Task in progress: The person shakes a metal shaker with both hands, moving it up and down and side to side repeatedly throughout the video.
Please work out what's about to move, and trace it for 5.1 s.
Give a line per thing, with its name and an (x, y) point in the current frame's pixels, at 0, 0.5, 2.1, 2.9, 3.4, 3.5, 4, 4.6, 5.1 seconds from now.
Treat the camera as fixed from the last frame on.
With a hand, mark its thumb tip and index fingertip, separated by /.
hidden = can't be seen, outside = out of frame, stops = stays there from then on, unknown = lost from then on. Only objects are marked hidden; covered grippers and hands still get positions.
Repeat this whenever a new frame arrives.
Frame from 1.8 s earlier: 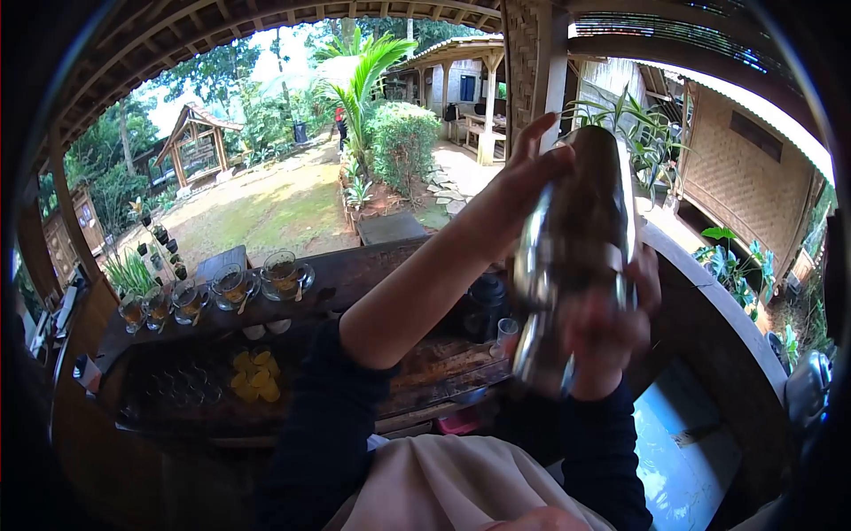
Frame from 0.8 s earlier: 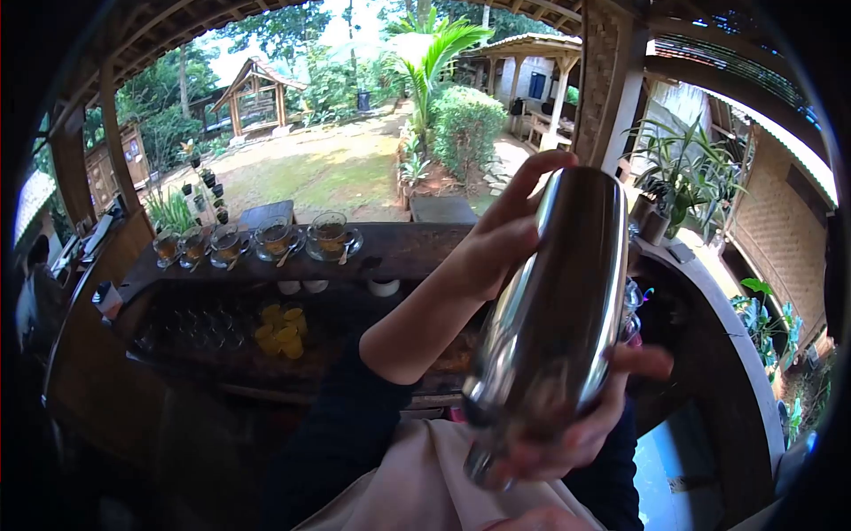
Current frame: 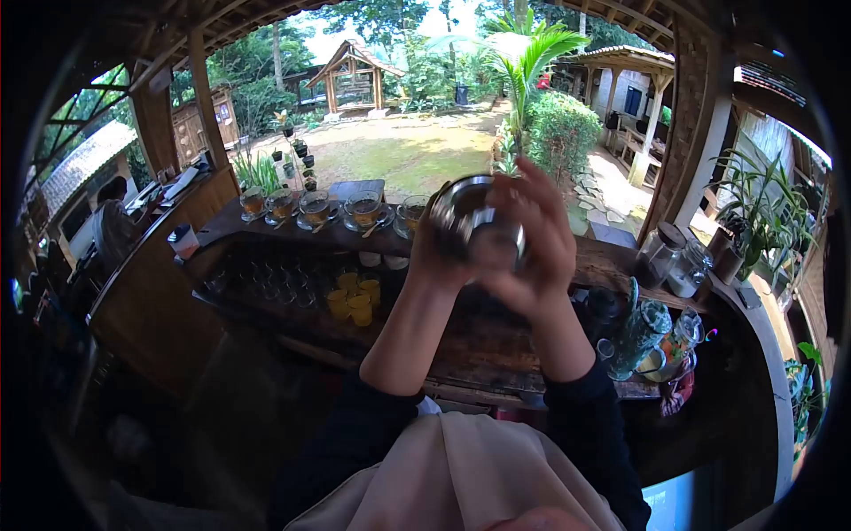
stainless steel cocktail shaker: (479, 223) (420, 277) (447, 304) (401, 243) (323, 211) (306, 212) (281, 197) (260, 210) (260, 203)
left hand: (438, 190)/(488, 183) (379, 224)/(421, 207) (374, 248)/(439, 224) (369, 239)/(393, 230) (308, 213)/(327, 203) (299, 209)/(316, 198) (275, 186)/(293, 180) (260, 189)/(289, 179) (259, 186)/(286, 171)
right hand: (473, 261)/(489, 205) (408, 311)/(419, 272) (460, 389)/(487, 374) (396, 262)/(405, 219) (305, 231)/(316, 198) (290, 227)/(290, 198) (266, 220)/(267, 190) (241, 240)/(231, 223) (243, 228)/(230, 215)

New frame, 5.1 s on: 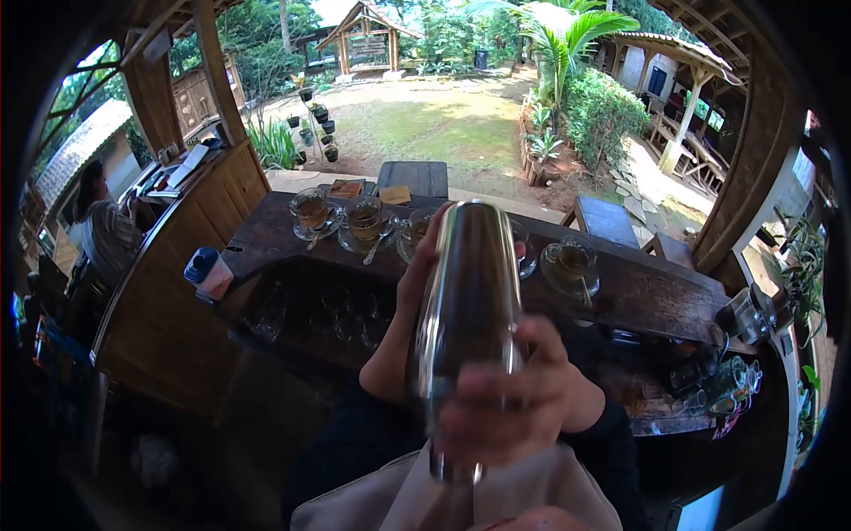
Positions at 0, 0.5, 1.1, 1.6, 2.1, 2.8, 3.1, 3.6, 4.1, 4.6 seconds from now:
stainless steel cocktail shaker: (468, 325) (500, 346) (624, 326) (714, 308) (785, 277) (771, 437) (804, 305) (770, 334) (596, 367) (477, 403)
left hand: (418, 254)/(474, 229) (443, 249)/(492, 226) (612, 215)/(633, 196) (717, 209)/(742, 227) (786, 230)/(799, 247) unknown
right hand: (457, 393)/(450, 397) (495, 427)/(505, 443) (587, 399)/(598, 413) (672, 375)/(708, 356) (755, 334)/(806, 314) (674, 488)/(681, 530) unknown

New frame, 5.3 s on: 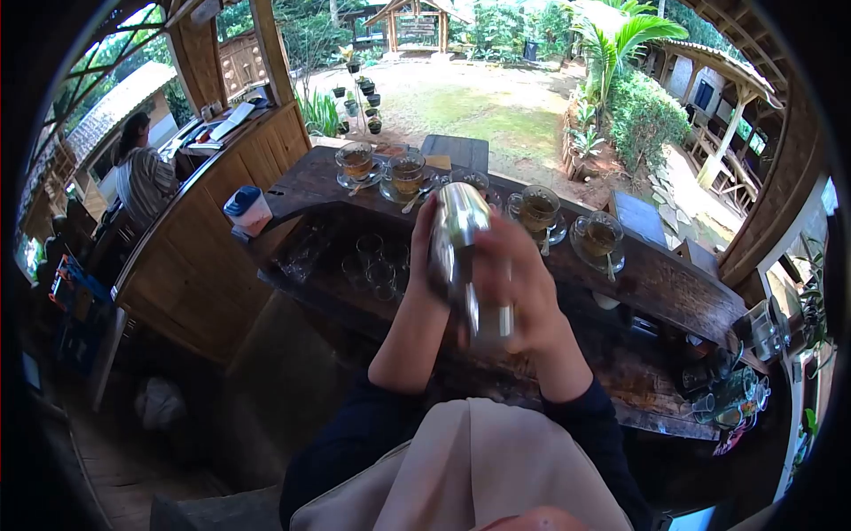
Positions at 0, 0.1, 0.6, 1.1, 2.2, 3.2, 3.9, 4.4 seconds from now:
stainless steel cocktail shaker: (465, 255) (479, 237) (517, 241) (513, 274) (508, 332) (494, 305) (513, 244) (498, 261)
left hand: (425, 204)/(476, 197) (433, 200)/(475, 199) (448, 202)/(497, 195) (475, 204)/(527, 206) (445, 228)/(536, 193) (433, 208)/(512, 197) (467, 209)/(508, 205) (469, 209)/(517, 212)
right hand: (474, 315)/(477, 279) (479, 305)/(482, 254) (513, 301)/(540, 241) (502, 350)/(508, 332) (494, 399)/(503, 431) (480, 378)/(482, 397) (505, 312)/(522, 266) (487, 334)/(492, 303)

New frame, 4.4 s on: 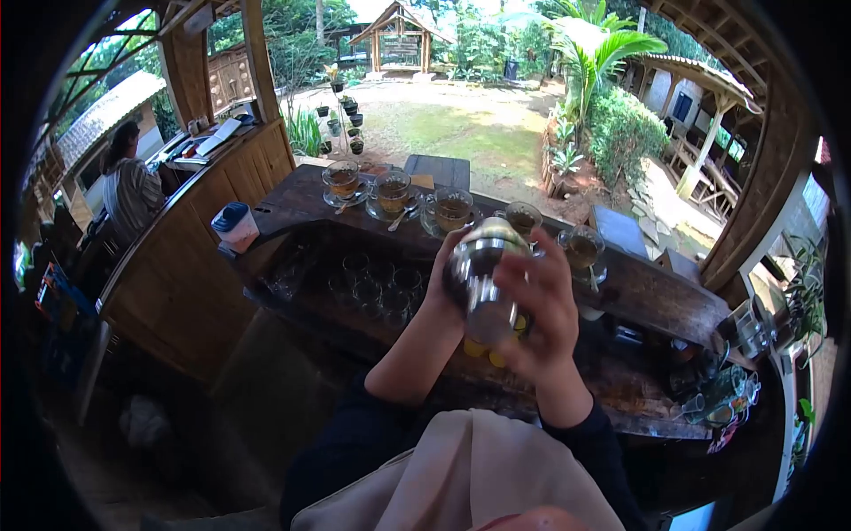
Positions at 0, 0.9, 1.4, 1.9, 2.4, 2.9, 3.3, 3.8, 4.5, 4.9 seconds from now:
stainless steel cocktail shaker: (488, 272) (499, 262) (532, 259) (679, 262) (740, 262) (771, 318) (734, 281) (641, 266) (510, 235) (516, 278)
left hand: (457, 224)/(503, 226) (463, 236)/(497, 236) (483, 215)/(529, 223) (677, 199)/(703, 215) (735, 171)/(765, 192) (794, 220)/(805, 218) (755, 215)/(767, 200) (645, 203)/(663, 176) (474, 195)/(505, 192) (486, 215)/(534, 210)
right hand: (481, 340)/(486, 309) (486, 307)/(514, 267) (528, 304)/(558, 257) (670, 320)/(695, 278) (727, 291)/(753, 265) (750, 328)/(761, 340) (716, 301)/(752, 296) (617, 310)/(636, 312) (514, 271)/(521, 239) (504, 328)/(506, 317)

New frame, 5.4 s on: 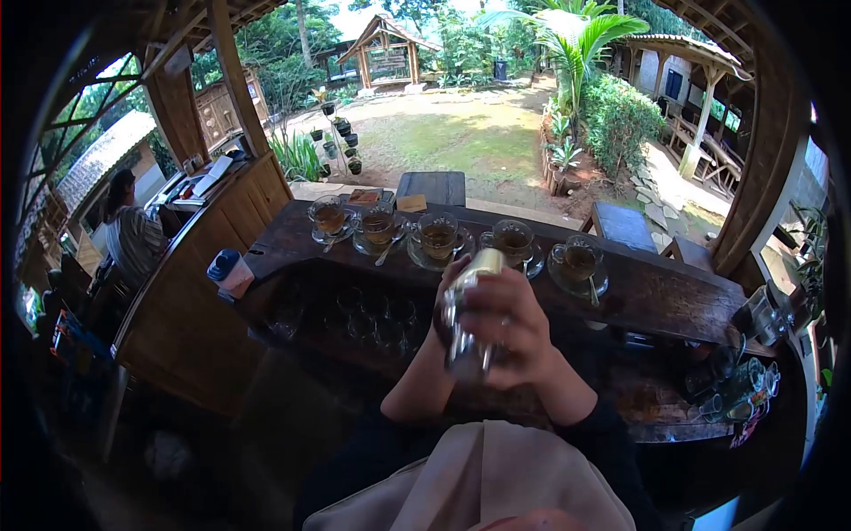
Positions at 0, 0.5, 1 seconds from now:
right hand: (470, 359)/(472, 324) (482, 368)/(492, 334) (481, 345)/(486, 311)

